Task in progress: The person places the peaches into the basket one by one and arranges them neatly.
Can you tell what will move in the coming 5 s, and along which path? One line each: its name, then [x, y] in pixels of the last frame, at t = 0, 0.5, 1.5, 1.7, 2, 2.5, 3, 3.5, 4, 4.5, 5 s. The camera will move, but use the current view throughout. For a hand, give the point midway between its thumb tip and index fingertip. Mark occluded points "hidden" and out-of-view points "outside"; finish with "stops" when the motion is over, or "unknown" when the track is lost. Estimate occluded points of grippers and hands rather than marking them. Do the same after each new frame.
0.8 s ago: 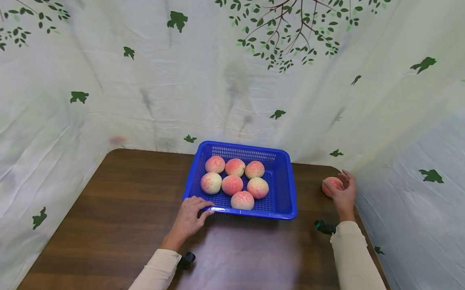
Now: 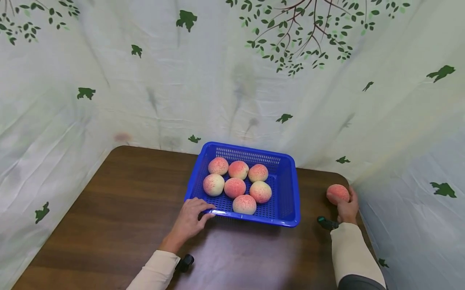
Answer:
pink peach: [337, 194] [337, 196] [329, 195] [327, 195] [320, 195] [297, 197] [281, 201] [273, 205] [270, 205] stops
right hand: [334, 190] [332, 192] [326, 191] [323, 191] [317, 191] [293, 194] [273, 199] [265, 202] [264, 204] stops

